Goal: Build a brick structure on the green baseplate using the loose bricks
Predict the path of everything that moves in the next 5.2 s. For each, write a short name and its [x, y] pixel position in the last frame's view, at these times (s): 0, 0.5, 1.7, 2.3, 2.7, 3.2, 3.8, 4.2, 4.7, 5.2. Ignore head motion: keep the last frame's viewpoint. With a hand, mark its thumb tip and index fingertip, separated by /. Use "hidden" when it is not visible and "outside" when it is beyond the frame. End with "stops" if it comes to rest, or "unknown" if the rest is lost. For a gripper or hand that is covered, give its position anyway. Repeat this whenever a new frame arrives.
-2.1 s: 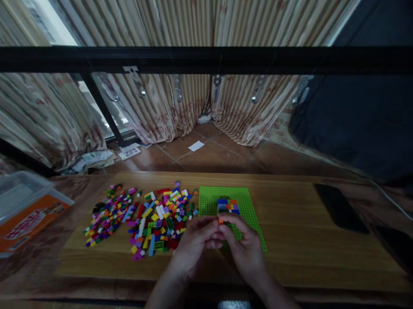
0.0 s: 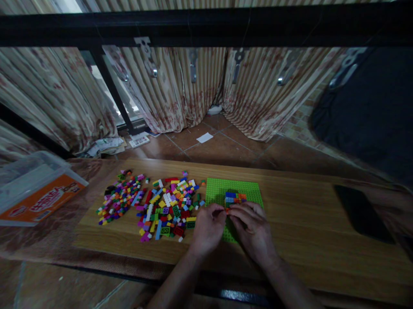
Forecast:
left hand: [225, 213]/[229, 215] [225, 209]/[228, 214] [226, 211]/[229, 216] [185, 200]/[192, 195] [182, 206]/[190, 201] [185, 205]/[192, 203] [189, 200]/[191, 201] [239, 215]/[239, 216] [236, 213]/[238, 214] [225, 207]/[231, 206]
right hand: [231, 216]/[225, 213] [242, 206]/[244, 197] [232, 208]/[240, 195] [267, 195]/[264, 191] [264, 196]/[261, 193] [258, 197]/[254, 195] [259, 197]/[255, 195] [258, 198]/[253, 195] [259, 200]/[252, 197] [235, 214]/[233, 207]

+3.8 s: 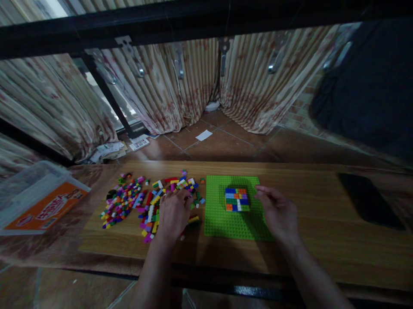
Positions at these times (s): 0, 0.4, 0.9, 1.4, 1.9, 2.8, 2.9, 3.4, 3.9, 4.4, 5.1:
left hand: [189, 199]/[191, 200] [239, 211]/[240, 212] [236, 208]/[239, 210] [225, 203]/[231, 202] [225, 206]/[230, 204] [225, 207]/[228, 204] [225, 207]/[228, 204] [225, 207]/[228, 206] [222, 205]/[227, 204] [219, 201]/[223, 193] [181, 188]/[185, 184]
right hand: [259, 191]/[255, 189] [258, 192]/[253, 189] [258, 194]/[252, 192] [236, 209]/[233, 203] [237, 209]/[235, 208] [237, 207]/[236, 203] [237, 207]/[237, 201] [236, 208]/[234, 209] [251, 200]/[247, 195] [230, 212]/[234, 188] [218, 222]/[227, 193]

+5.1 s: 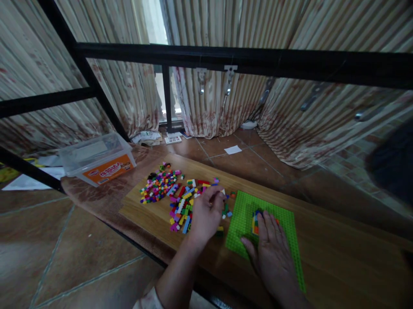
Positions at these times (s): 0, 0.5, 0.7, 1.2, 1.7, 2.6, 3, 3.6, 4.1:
long dark green brick: [220, 233] [220, 233] [215, 233] [230, 228] [306, 225] [281, 217] [276, 219] stops
left hand: [223, 193]/[226, 190] [166, 175]/[167, 173] [170, 175]/[170, 173] [196, 181]/[195, 179] [248, 213]/[252, 214] [251, 218]/[255, 218] [247, 216]/[253, 217] stops
right hand: [242, 239]/[259, 215] [229, 241]/[227, 227] [221, 239]/[217, 231] [232, 235]/[228, 227] [311, 224]/[310, 216] [280, 223]/[276, 211] [276, 225]/[271, 213] [280, 227]/[276, 216] [278, 226]/[272, 215]

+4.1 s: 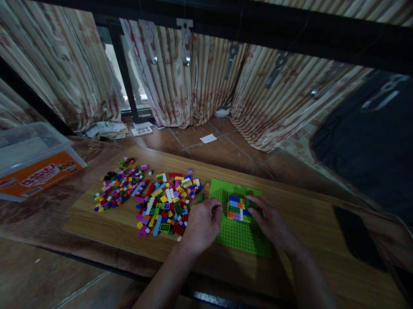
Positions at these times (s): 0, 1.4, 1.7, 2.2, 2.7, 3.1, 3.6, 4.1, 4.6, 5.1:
dark green rectangular brick: [165, 227] [165, 227] [165, 227] [166, 231] [184, 220] [192, 211] hidden hidden hidden hidden
left hand: [220, 208]/[225, 208] [133, 172]/[135, 173] [126, 176]/[127, 175] [124, 178]/[121, 176] [120, 179]/[118, 176] [110, 179]/[109, 177] [84, 184]/[84, 182] [83, 184]/[82, 184] stops
right hand: [249, 208]/[244, 199] [235, 220]/[231, 213] [202, 230]/[195, 226] [169, 238]/[165, 227] [182, 224]/[179, 216] [195, 215]/[194, 206] [176, 220]/[176, 209] [168, 220]/[163, 212] [149, 222]/[147, 213] [160, 223]/[155, 214]

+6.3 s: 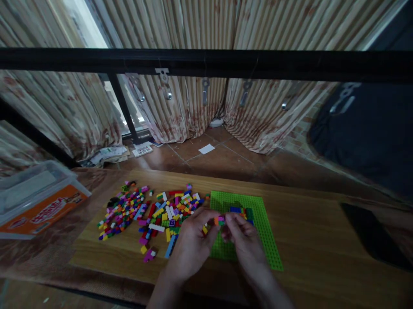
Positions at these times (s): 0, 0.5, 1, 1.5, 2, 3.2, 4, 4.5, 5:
small orange brick: [217, 221] [216, 227] [217, 230] hidden hidden [236, 207] [233, 205] [234, 207] [235, 210]
left hand: [218, 226]/[228, 219] [220, 234]/[224, 227] [220, 234]/[225, 231] [160, 201]/[160, 196] [164, 208]/[166, 201] [235, 209]/[238, 204] [231, 209]/[235, 204] [231, 211]/[239, 206] [235, 206]/[239, 209]
right hand: [226, 216]/[220, 222] [219, 222]/[217, 221] [219, 225]/[219, 224] [195, 246]/[191, 242] [196, 241]/[193, 236] [267, 208]/[262, 207] [259, 210]/[253, 209] [257, 212]/[253, 209] [256, 212]/[252, 210]

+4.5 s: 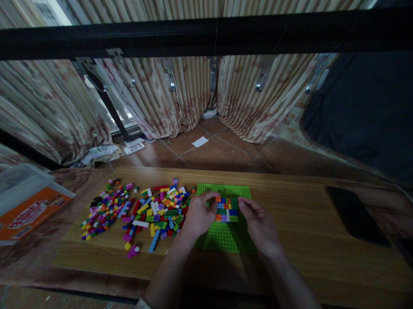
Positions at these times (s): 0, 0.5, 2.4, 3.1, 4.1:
left hand: [216, 203]/[223, 198] [219, 198]/[223, 200] [149, 198]/[148, 192] [86, 204]/[84, 201] [170, 195]/[172, 193]
right hand: [240, 202]/[237, 199] [238, 203]/[237, 200] [158, 219]/[148, 218] [184, 215]/[181, 210] [239, 193]/[239, 186]

